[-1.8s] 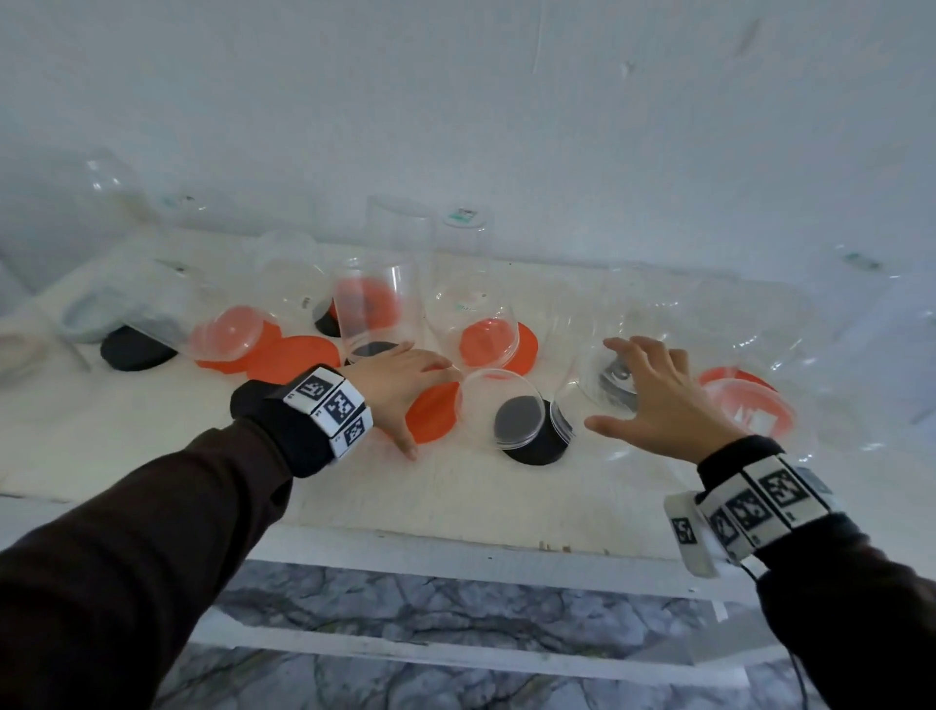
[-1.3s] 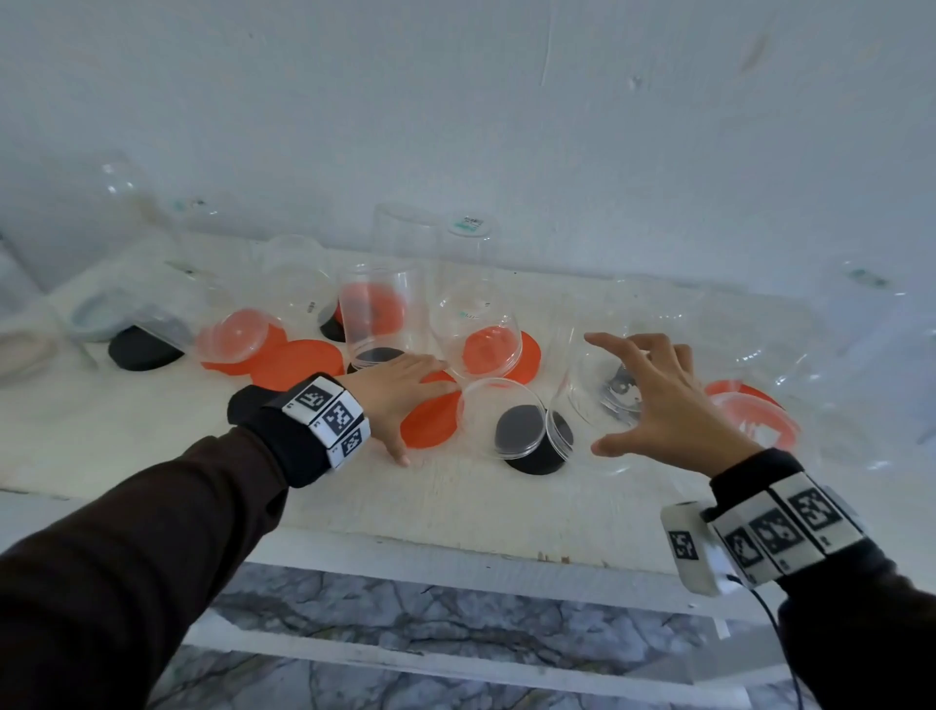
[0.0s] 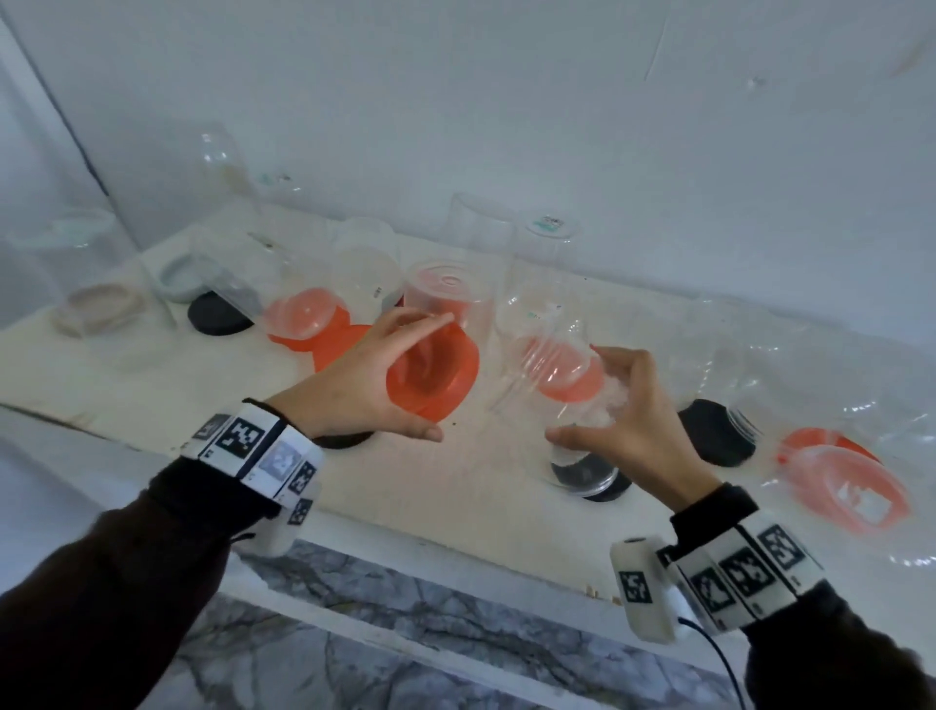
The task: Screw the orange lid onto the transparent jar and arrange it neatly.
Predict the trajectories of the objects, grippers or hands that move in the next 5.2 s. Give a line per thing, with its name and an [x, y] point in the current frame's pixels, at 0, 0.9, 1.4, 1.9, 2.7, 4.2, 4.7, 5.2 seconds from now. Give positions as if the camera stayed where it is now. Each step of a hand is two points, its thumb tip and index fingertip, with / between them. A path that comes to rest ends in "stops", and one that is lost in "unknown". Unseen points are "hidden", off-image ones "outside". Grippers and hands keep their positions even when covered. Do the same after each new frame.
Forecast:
orange lid: [433, 369] [441, 380] [480, 402] [468, 394] [453, 403] [458, 407] stops
transparent jar: [563, 388] [470, 423] [467, 428] [455, 431] [454, 442] stops
left hand: [447, 440]/[458, 309] [442, 446]/[467, 339] [475, 461]/[507, 361] [431, 462]/[461, 347] [435, 455]/[472, 368] [441, 464]/[477, 376] stops
right hand: [546, 433]/[594, 354] [462, 469]/[497, 387] [454, 465]/[495, 382] [464, 448]/[480, 331] [471, 450]/[401, 358] [461, 459]/[403, 364] [456, 455]/[406, 367] [420, 437]/[428, 352]

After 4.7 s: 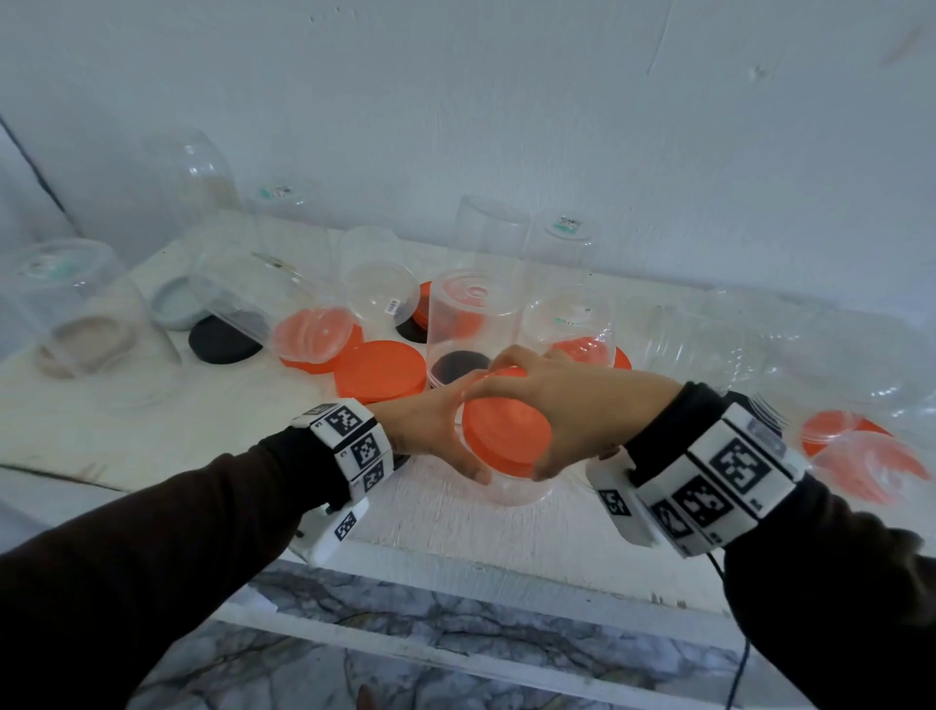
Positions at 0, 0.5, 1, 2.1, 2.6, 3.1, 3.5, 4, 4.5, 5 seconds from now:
orange lid: [513, 427] [517, 426] [515, 428] [514, 428] [512, 427] [594, 372] [740, 215] [675, 205] [632, 226] [628, 232]
transparent jar: [509, 464] [512, 464] [510, 464] [510, 464] [507, 464] [554, 397] [701, 229] [663, 230] [627, 250] [620, 261]
left hand: [492, 485]/[511, 387] [498, 483]/[508, 382] [499, 484]/[512, 386] [493, 482]/[514, 386] [496, 486]/[522, 383] [534, 377]/[543, 312] [545, 280]/[521, 238] [545, 297]/[513, 281] [537, 297]/[509, 277] [536, 300]/[511, 275]
right hand: [519, 478]/[454, 390] [481, 464]/[471, 370] [472, 452]/[487, 358] [528, 491]/[454, 390] [502, 486]/[473, 378] [565, 445]/[585, 286] [691, 278]/[735, 158] [650, 252]/[631, 179] [618, 268]/[585, 215] [608, 259]/[584, 203]

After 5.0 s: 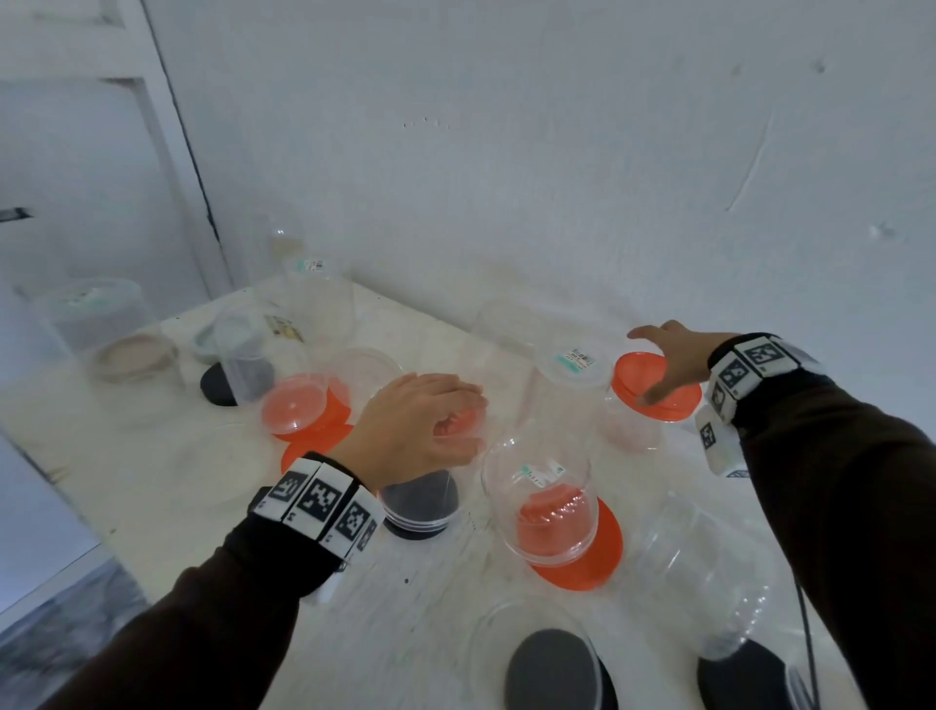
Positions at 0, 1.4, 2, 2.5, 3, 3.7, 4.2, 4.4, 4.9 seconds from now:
orange lid: [314, 447] [337, 464] [334, 489] [314, 506] [279, 506] [304, 546] [333, 601] [361, 618] [381, 608]
transparent jar: [541, 498] [541, 498] [497, 531] [476, 570] [435, 572] [426, 598] [397, 619] [391, 632] [393, 641]
left hand: [484, 444]/[490, 400] [343, 514]/[380, 452] [329, 542]/[378, 472] [294, 569]/[366, 481] [257, 573]/[345, 477] [275, 631]/[380, 517] [297, 699]/[422, 571] [323, 709]/[449, 590] [320, 689]/[434, 516]
right hand: [635, 407]/[630, 334] [485, 515]/[530, 426] [469, 591]/[520, 456] [446, 631]/[501, 517] [376, 658]/[479, 535] [372, 668]/[462, 574] [350, 687]/[440, 578] [349, 687]/[442, 570] outside/[479, 578]

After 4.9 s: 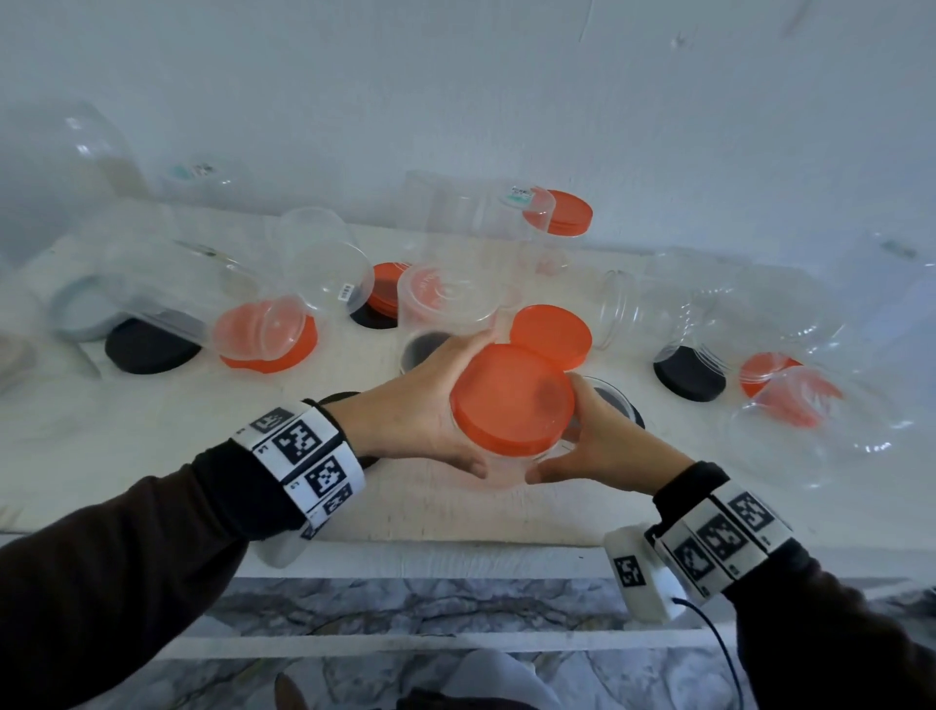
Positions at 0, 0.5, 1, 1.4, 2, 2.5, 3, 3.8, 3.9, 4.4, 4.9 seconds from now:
orange lid: [510, 398] [503, 401] [501, 406] [503, 409] [505, 410] [506, 408] [505, 412] [505, 413] [504, 414] [579, 335] [670, 179]
transparent jar: [505, 436] [496, 441] [494, 444] [495, 445] [497, 446] [499, 446] [497, 448] [498, 449] [497, 450] [546, 364] [632, 195]
left hand: [491, 476]/[502, 331] [487, 460]/[496, 357] [482, 462]/[498, 366] [483, 464]/[495, 365] [482, 463]/[491, 367] [487, 465]/[495, 363] [490, 468]/[495, 365] [487, 464]/[497, 367] [485, 467]/[500, 368] [546, 385]/[541, 287] [516, 289]/[487, 273]
right hand: [521, 476]/[534, 372] [504, 460]/[459, 347] [501, 466]/[453, 356] [515, 460]/[442, 372] [464, 438]/[478, 351] [485, 451]/[459, 352] [516, 469]/[445, 374] [497, 467]/[454, 360] [492, 464]/[458, 359] [572, 400]/[541, 258] [645, 216]/[682, 117]

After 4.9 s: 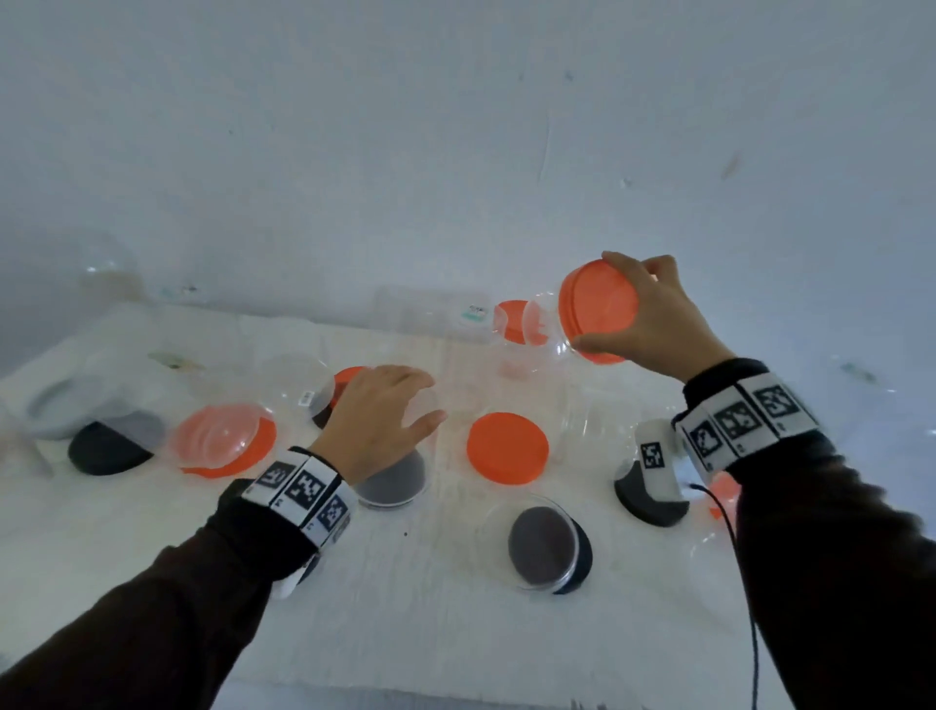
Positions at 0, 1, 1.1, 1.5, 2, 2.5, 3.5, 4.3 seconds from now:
orange lid: [600, 310] [538, 353] stops
transparent jar: [565, 324] [532, 380] [532, 384] [531, 387] [533, 396] stops
orange lid: [507, 448] [507, 448] [507, 448] [507, 448] [507, 448] [507, 448] [516, 451] [528, 413]
transparent jar: [603, 427] [603, 427] [603, 427] [603, 427] [603, 427] [595, 429] [649, 438] [613, 461]
left hand: [447, 411]/[433, 389] [444, 407]/[433, 388] [443, 407]/[432, 388] [443, 408]/[432, 388] [445, 405]/[430, 387] [450, 405]/[434, 380] [537, 477]/[541, 419] [557, 441]/[537, 376]
right hand: [575, 344]/[607, 257] [539, 384]/[506, 327] [541, 387]/[505, 330] [534, 380]/[505, 325] [579, 425]/[565, 352] [573, 468]/[573, 377] [627, 483]/[678, 395] [596, 495]/[636, 423]

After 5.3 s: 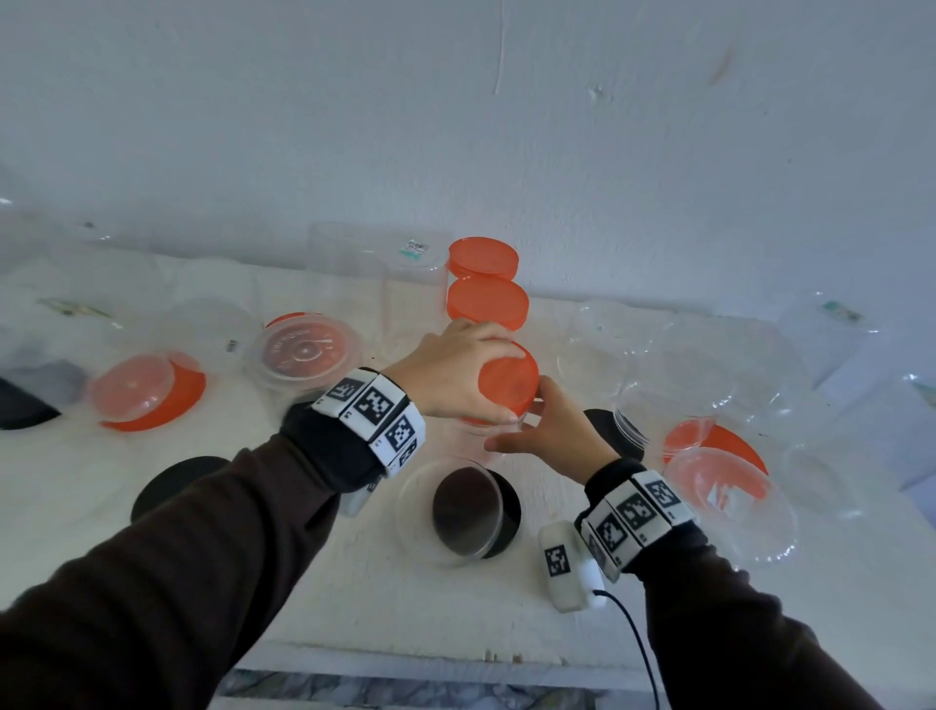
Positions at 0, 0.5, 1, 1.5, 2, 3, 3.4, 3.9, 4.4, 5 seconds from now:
orange lid: [505, 379] [501, 384] [474, 380] [474, 390] [475, 390] [478, 391] [478, 392] [479, 392] [480, 393] [576, 243]
transparent jar: [500, 407] [497, 414] [472, 417] [472, 425] [473, 425] [475, 426] [476, 427] [477, 428] [475, 428] [539, 269]
left hand: [520, 417]/[529, 351] [514, 429]/[523, 345] [476, 439]/[448, 337] [473, 440]/[460, 356] [473, 442]/[462, 356] [475, 441]/[461, 356] [475, 441]/[462, 356] [474, 440]/[465, 355] [474, 444]/[467, 360] [478, 254]/[463, 221]
right hand: [482, 444]/[511, 384] [482, 445]/[514, 379] [480, 426]/[462, 327] [501, 430]/[441, 346] [476, 438]/[446, 352] [459, 424]/[446, 348] [483, 432]/[442, 351] [480, 431]/[438, 350] [471, 428]/[447, 348] [560, 291]/[558, 184]

